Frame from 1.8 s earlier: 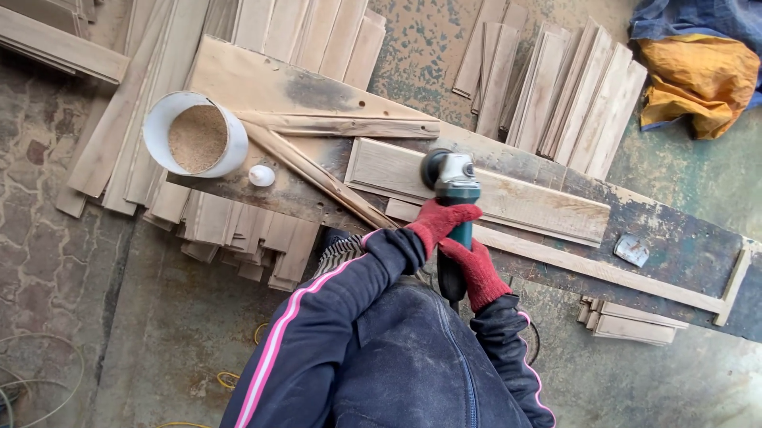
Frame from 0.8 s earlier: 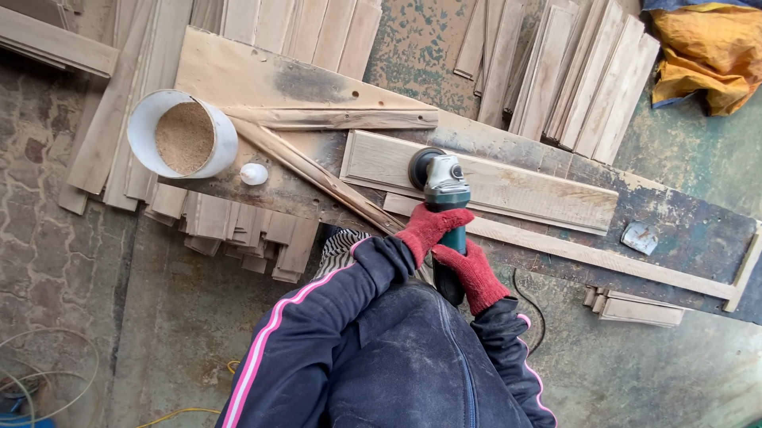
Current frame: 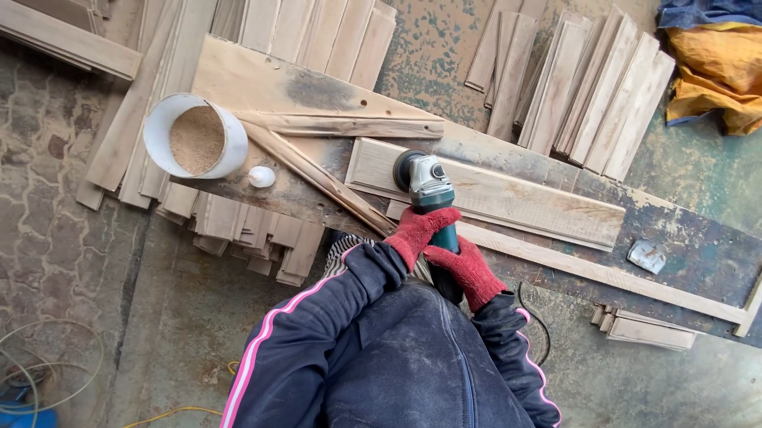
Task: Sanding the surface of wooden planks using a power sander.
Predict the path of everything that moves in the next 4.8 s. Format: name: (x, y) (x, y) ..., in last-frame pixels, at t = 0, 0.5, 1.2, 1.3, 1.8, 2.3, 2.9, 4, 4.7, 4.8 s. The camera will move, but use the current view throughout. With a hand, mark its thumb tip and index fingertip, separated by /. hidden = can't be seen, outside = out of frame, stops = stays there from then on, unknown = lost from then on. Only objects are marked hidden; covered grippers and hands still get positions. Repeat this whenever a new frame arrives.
teal and silver power sander: (435, 208) (508, 220) (409, 197) (396, 195) (440, 207) (494, 227) (396, 202) (427, 203) (500, 228) (483, 221)
left hand: (458, 214)/(444, 210) (522, 232)/(511, 220) (431, 198)/(419, 196) (420, 196)/(409, 194) (460, 212)/(448, 205) (510, 237)/(496, 225) (416, 208)/(403, 202) (446, 205)/(427, 198) (516, 240)/(501, 230) (503, 233)/(485, 225)
right hand: (416, 252)/(432, 250) (477, 252)/(483, 260) (387, 245)/(403, 244) (374, 243)/(392, 240) (416, 249)/(431, 252) (461, 259)/(471, 268) (374, 249)/(393, 246) (420, 241)/(429, 237) (479, 260)/(484, 261) (467, 259)/(471, 257)

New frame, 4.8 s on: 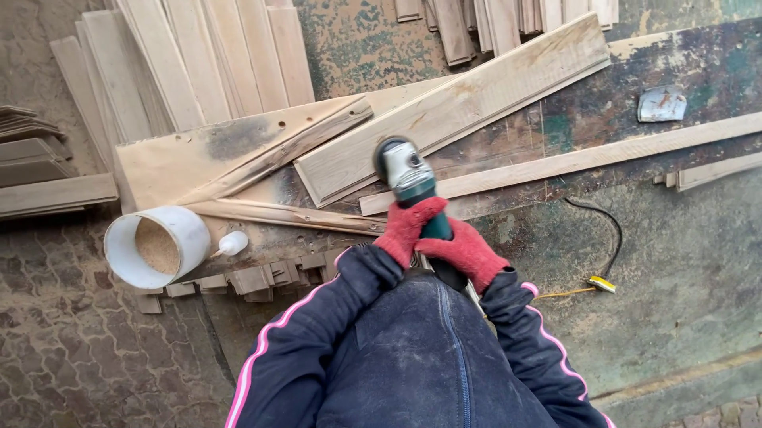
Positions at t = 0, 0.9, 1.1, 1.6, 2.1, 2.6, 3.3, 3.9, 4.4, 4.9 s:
teal and silver power sander: (419, 196) (614, 375) (599, 401) (648, 359) (641, 321) (647, 334) (445, 214) (405, 203) (381, 208) (390, 200)
wide grooved wooden plank: (456, 109) (411, 102) (416, 96) (411, 106) (413, 101) (405, 102) (310, 197) stops
left hand: (444, 199)/(431, 195) (443, 78)/(424, 60) (460, 84)/(448, 52) (451, 98)/(456, 64) (532, 102)/(523, 90) (539, 100)/(530, 67) (480, 250)/(479, 216) (432, 209)/(423, 196) (403, 209)/(401, 202) (415, 206)/(413, 197)
right hand: (411, 247)/(426, 237) (551, 380)/(580, 344) (544, 396)/(572, 368) (591, 355)/(614, 329) (609, 325)/(610, 307) (622, 335)/(617, 318) (411, 283)/(431, 250) (382, 262)/(408, 246) (358, 271)/(385, 247) (363, 261)/(387, 246)

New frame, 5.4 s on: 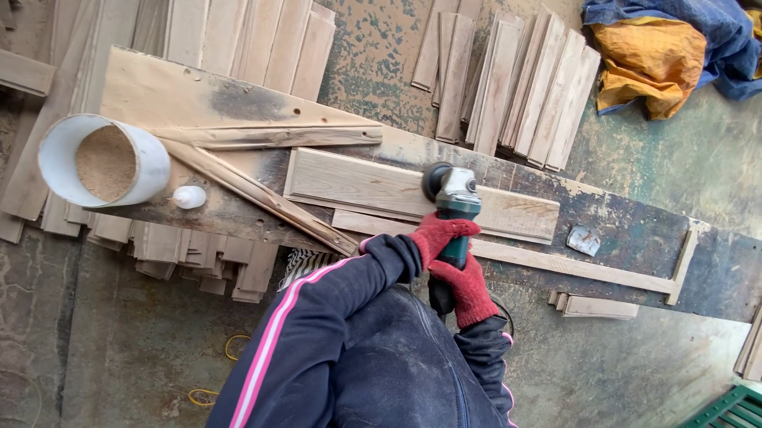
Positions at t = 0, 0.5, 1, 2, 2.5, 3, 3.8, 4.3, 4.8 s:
teal and silver power sander: (455, 220) (470, 226) (419, 224) (410, 223) (413, 216) (418, 217) (412, 225) (399, 239) (383, 285)
wide grooved wooden plank: (421, 195) (421, 195) (421, 195) (421, 195) (421, 195) (421, 195) (421, 195) (421, 195) (497, 191)
left hand: (476, 228)/(463, 220) (490, 241)/(477, 234) (439, 231)/(429, 222) (434, 231)/(426, 224) (434, 225)/(426, 219) (436, 227)/(428, 219) (433, 234)/(424, 225) (424, 267)/(433, 229) (403, 315)/(394, 267)
right hand: (424, 265)/(442, 257) (433, 273)/(450, 264) (390, 274)/(410, 259) (381, 279)/(403, 260) (384, 272)/(405, 254) (389, 274)/(410, 258) (388, 286)/(407, 266) (518, 230)/(519, 220) (582, 193)/(612, 189)

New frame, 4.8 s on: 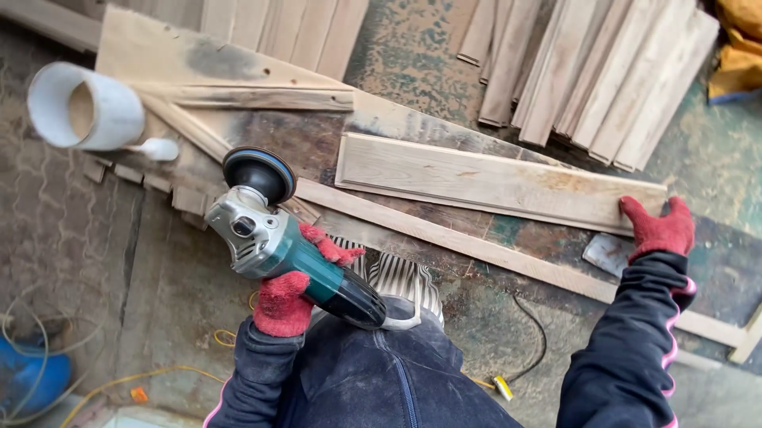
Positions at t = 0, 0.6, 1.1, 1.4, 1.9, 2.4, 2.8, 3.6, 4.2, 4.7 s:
teal and silver power sander: (292, 252) (288, 269) (350, 262) (362, 248) (389, 236) (391, 244) (423, 218) (398, 204) (394, 198) (390, 194)
wide grooved wooden plank: (498, 184) (381, 176) (383, 185) (381, 181) (395, 163) (402, 163) (379, 167) stops
left hand: (304, 284)/(312, 237) (308, 288)/(313, 245) (366, 267)/(376, 240) (377, 254)/(388, 232) (410, 242)/(415, 220) (417, 251)/(417, 227) (442, 234)/(438, 217) (415, 214)/(414, 207) (408, 206)/(408, 200) (407, 201)/(407, 194)
right hand: (627, 202)/(673, 202) (518, 188)/(561, 176) (520, 223)/(560, 210) (509, 223)/(544, 200) (529, 211)/(554, 202) (542, 214)/(558, 210) (399, 283)/(419, 251) (357, 245)/(387, 228) (354, 241)/(385, 223) (347, 232)/(379, 218)

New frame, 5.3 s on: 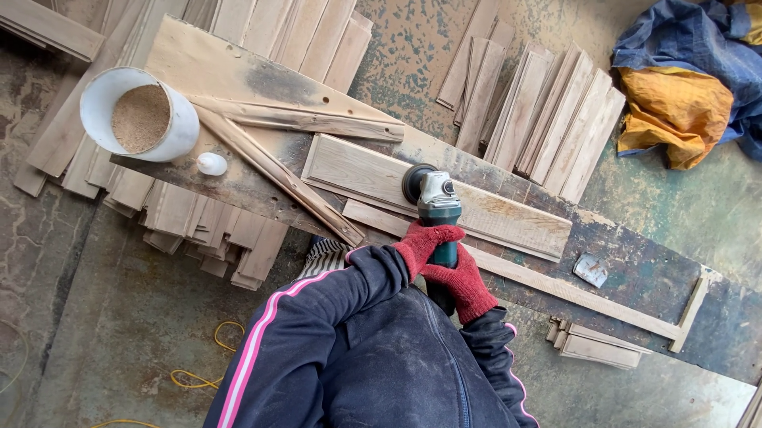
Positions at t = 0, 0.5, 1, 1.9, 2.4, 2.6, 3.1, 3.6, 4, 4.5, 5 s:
teal and silver power sander: (439, 222) (426, 219) (424, 219) (423, 221) (393, 216) (424, 219) (443, 232) (384, 225) (417, 227) (467, 244) (475, 246)
left hand: (455, 232)/(441, 224) (442, 228)/(430, 221) (440, 228)/(430, 224) (441, 231)/(430, 227) (413, 219)/(398, 217) (439, 229)/(428, 223) (461, 241)/(449, 234) (405, 235)/(394, 228) (435, 235)/(422, 229) (483, 255)/(472, 246) (494, 260)/(489, 255)
right hand: (412, 269)/(432, 249) (403, 270)/(422, 245) (402, 270)/(420, 247) (399, 272)/(418, 248) (375, 269)/(394, 239) (400, 271)/(419, 248) (416, 282)/(435, 260) (370, 283)/(388, 253) (394, 279)/(414, 253) (439, 287)/(457, 270) (449, 278)/(462, 270)

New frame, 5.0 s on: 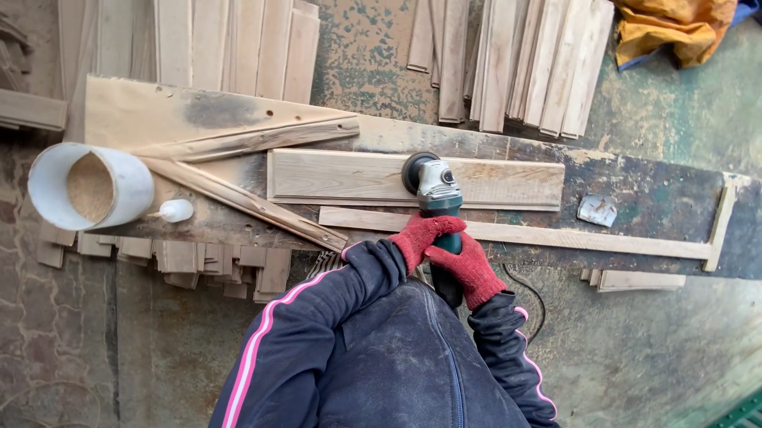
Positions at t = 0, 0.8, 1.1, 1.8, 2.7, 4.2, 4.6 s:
teal and silver power sander: (441, 214) (441, 200) (469, 201) (446, 196) (471, 192) (484, 180) (428, 180)
wide grooved wooden plank: (414, 181) (399, 168) (391, 176) (389, 171) stops
left hand: (457, 226)/(457, 220) (363, 150)/(361, 134) (357, 153)/(357, 137) (354, 148)/(353, 136) stops
right hand: (418, 253)/(436, 241) (413, 226)/(438, 214) (432, 218)/(461, 208) (416, 219)/(445, 201) (435, 209)/(460, 194) (448, 195)/(472, 185) (402, 208)/(426, 187)

